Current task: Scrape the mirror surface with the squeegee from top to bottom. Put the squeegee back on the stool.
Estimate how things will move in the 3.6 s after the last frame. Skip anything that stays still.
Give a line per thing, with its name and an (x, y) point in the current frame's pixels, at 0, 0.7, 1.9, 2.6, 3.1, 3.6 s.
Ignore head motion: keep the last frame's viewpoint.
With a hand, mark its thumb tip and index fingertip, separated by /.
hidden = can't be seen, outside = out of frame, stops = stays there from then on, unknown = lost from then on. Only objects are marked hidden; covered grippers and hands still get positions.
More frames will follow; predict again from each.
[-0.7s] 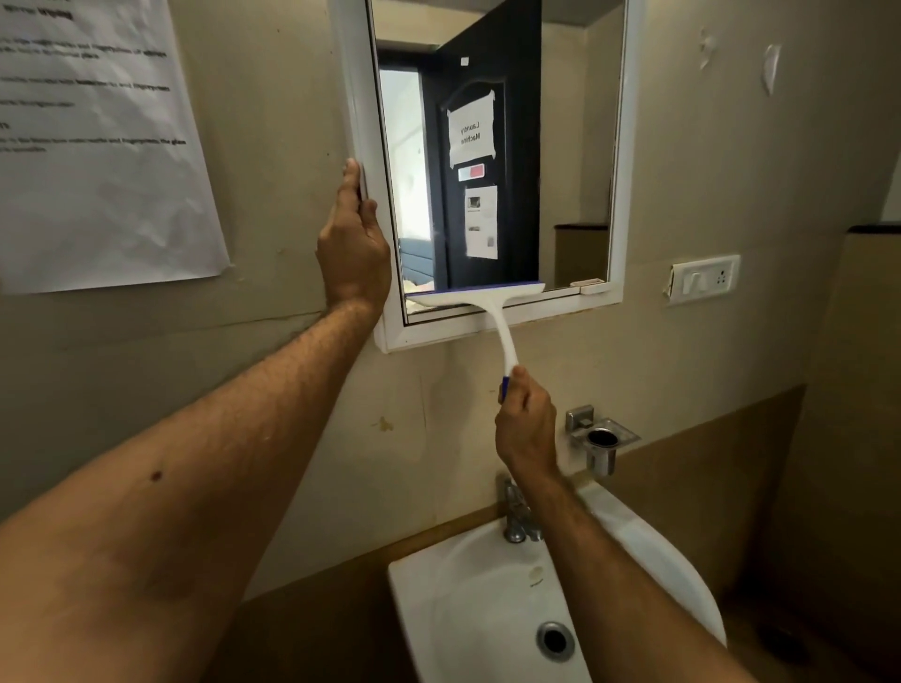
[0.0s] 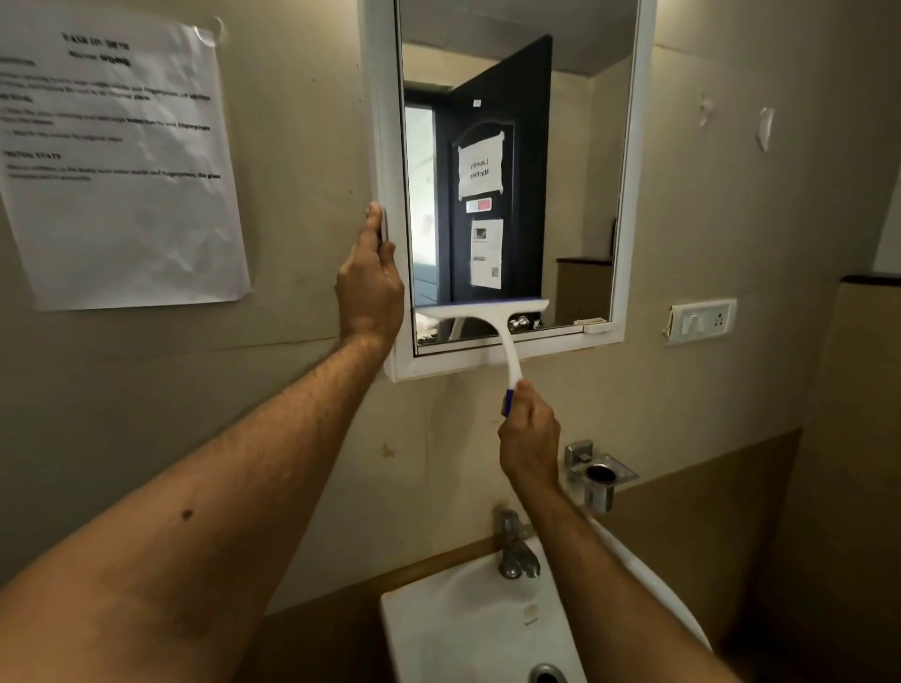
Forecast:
white squeegee with blue grip: (508, 345) (510, 358) outside outside outside outside
left hand: (386, 239)/(367, 202) (383, 260)/(369, 221) outside outside outside outside
right hand: (522, 380)/(502, 405) (524, 388)/(505, 420) outside outside outside outside

